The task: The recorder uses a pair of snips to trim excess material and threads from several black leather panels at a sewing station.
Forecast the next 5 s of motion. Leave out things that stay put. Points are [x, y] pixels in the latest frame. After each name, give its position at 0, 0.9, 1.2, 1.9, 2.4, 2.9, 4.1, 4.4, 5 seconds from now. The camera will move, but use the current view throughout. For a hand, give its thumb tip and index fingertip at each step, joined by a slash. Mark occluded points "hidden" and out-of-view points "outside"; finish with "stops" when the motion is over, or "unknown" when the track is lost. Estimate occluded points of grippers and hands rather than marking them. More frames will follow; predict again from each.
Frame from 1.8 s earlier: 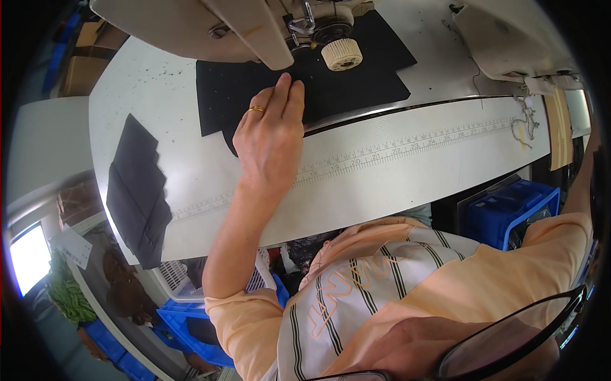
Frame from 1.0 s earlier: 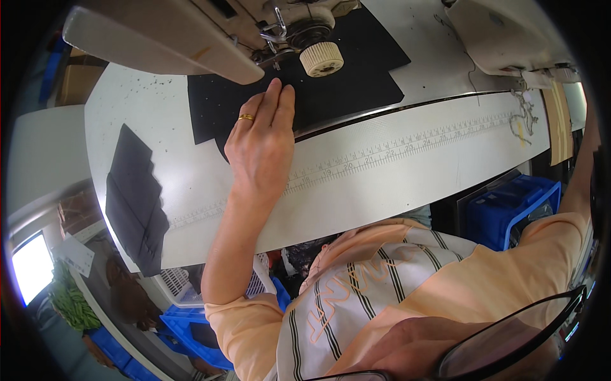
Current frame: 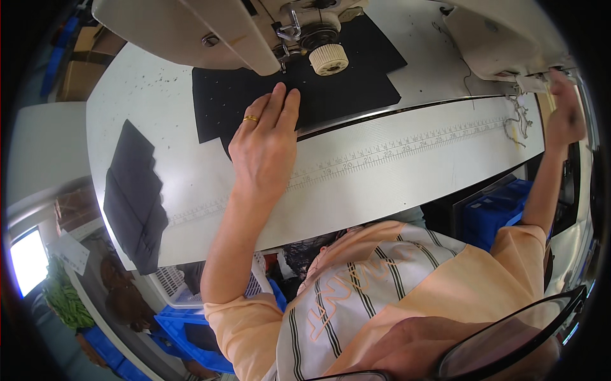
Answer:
black studded panel: [297, 82] [291, 75] [284, 87] [270, 190] stops
black-handled thread snips: hidden [474, 80] [470, 75] [446, 111] [300, 176] [281, 175] [300, 163] [340, 145] [290, 186]
left hand: [281, 122]/[289, 95] [280, 117]/[287, 86] [274, 128]/[280, 99] [256, 186]/[244, 179] [253, 186]/[251, 181] [265, 197]/[254, 186] [276, 266]/[271, 262] [242, 274]/[235, 268] [280, 233]/[275, 219]
right hand: [529, 84]/[526, 77] [457, 70]/[454, 59] [454, 67]/[450, 57] [428, 106]/[423, 81] [299, 187]/[301, 169] [283, 188]/[282, 167] [301, 173]/[302, 155] [333, 162]/[338, 140] [293, 196]/[286, 179]

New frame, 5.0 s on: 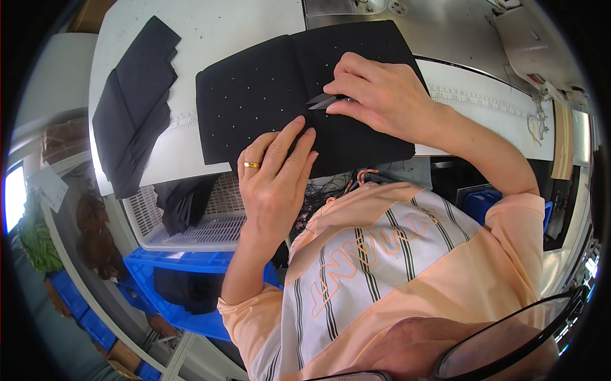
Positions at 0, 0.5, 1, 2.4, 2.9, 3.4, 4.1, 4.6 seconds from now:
black-handled thread snips: [335, 99] [332, 99] [332, 98] [331, 99] [333, 96] [331, 100] [373, 99] [369, 101]
right hand: [335, 111]/[334, 89] [333, 110]/[337, 92] [333, 108]/[337, 89] [330, 110]/[336, 91] [333, 106]/[336, 88] [332, 109]/[337, 91] [372, 116]/[369, 92] [367, 116]/[370, 93]

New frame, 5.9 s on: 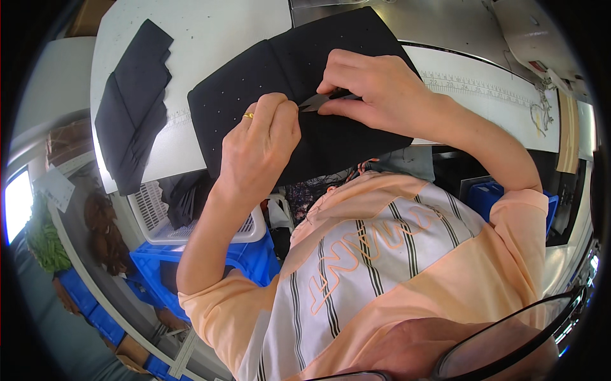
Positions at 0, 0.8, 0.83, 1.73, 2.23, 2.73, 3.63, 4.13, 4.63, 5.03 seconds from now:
black-handled thread snips: [327, 99] [319, 100] [319, 100] [340, 117] [376, 106] [377, 103] [327, 102] [326, 102] [330, 102] [322, 101]
left hand: [285, 112]/[287, 110] [285, 115]/[287, 111] [285, 115]/[287, 110] [278, 125]/[276, 124] [286, 145]/[293, 123] [289, 154]/[295, 135] [287, 156]/[294, 140] [283, 150]/[292, 133] [279, 151]/[294, 132] [279, 149]/[296, 129]
right hand: [328, 108]/[333, 89] [319, 110]/[328, 92] [319, 110]/[328, 92] [342, 124]/[345, 106] [376, 119]/[374, 97] [374, 118]/[376, 94] [329, 114]/[331, 92] [326, 111]/[332, 93] [332, 113]/[334, 93] [322, 111]/[331, 93]

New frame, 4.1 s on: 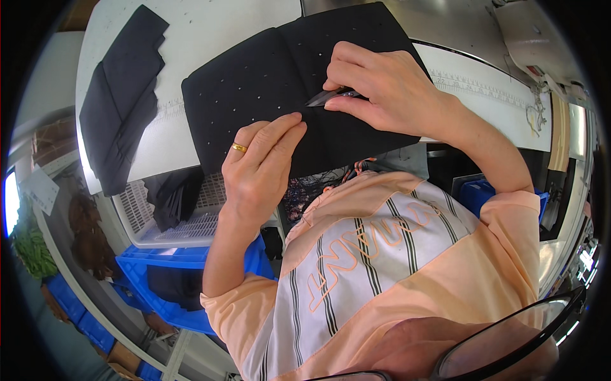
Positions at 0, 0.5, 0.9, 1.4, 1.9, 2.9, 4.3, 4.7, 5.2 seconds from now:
black studded panel: [305, 90] [305, 90] [304, 90] [307, 89] [298, 74] [281, 74] [290, 73] [296, 72] [298, 72]
black-handled thread snips: [334, 95] [339, 95] [330, 93] [360, 93] [492, 82] [337, 89] [347, 102] [342, 103] [336, 105]
left hand: [285, 145]/[298, 126] [281, 146]/[300, 125] [281, 144]/[301, 122] [303, 165]/[313, 139] [303, 132]/[298, 103] [285, 95]/[274, 74] [291, 91]/[280, 71] [283, 91]/[280, 72] [286, 93]/[280, 74]
right hand: [334, 105]/[341, 86] [340, 107]/[343, 86] [330, 104]/[339, 86] [360, 104]/[359, 87] [476, 95]/[477, 58] [326, 107]/[319, 73] [339, 84]/[332, 78] [347, 93]/[333, 78] [344, 94]/[336, 87]

